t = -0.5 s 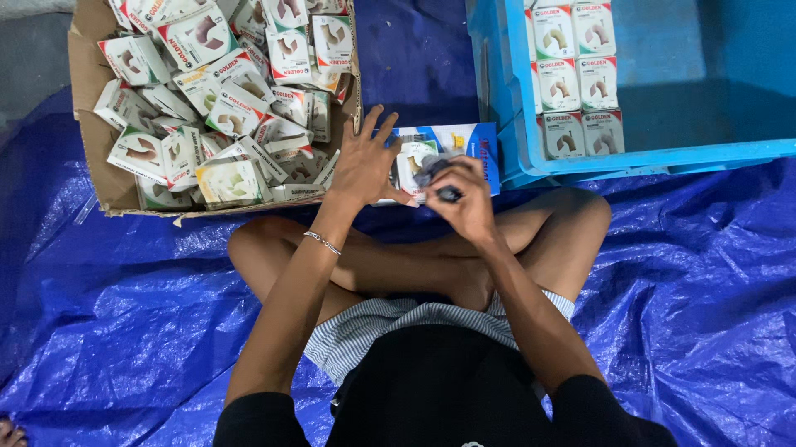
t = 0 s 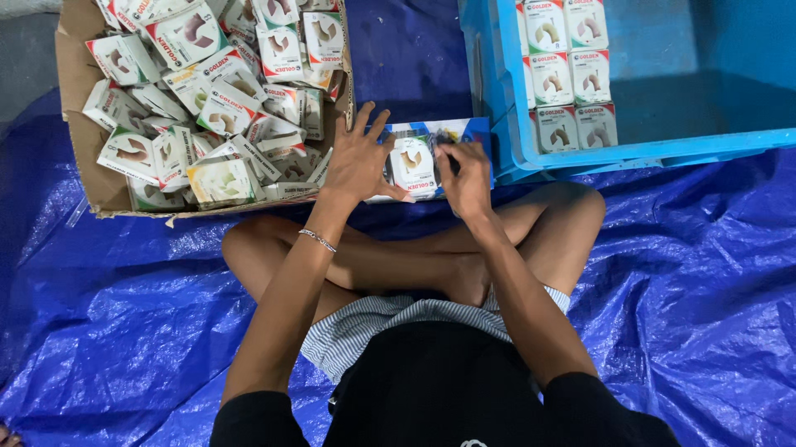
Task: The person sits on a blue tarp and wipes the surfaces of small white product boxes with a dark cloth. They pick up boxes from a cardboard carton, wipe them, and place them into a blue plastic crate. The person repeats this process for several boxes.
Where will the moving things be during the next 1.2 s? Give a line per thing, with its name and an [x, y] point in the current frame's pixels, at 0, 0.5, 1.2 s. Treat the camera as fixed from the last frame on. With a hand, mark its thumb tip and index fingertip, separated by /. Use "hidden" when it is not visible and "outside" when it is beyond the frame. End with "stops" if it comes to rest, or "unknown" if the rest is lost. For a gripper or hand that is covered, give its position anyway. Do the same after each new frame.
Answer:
dark cloth: [446, 154] [443, 180] [441, 149]
right hand: [439, 149]/[436, 149] [442, 158]/[439, 159] [429, 208]/[422, 130]

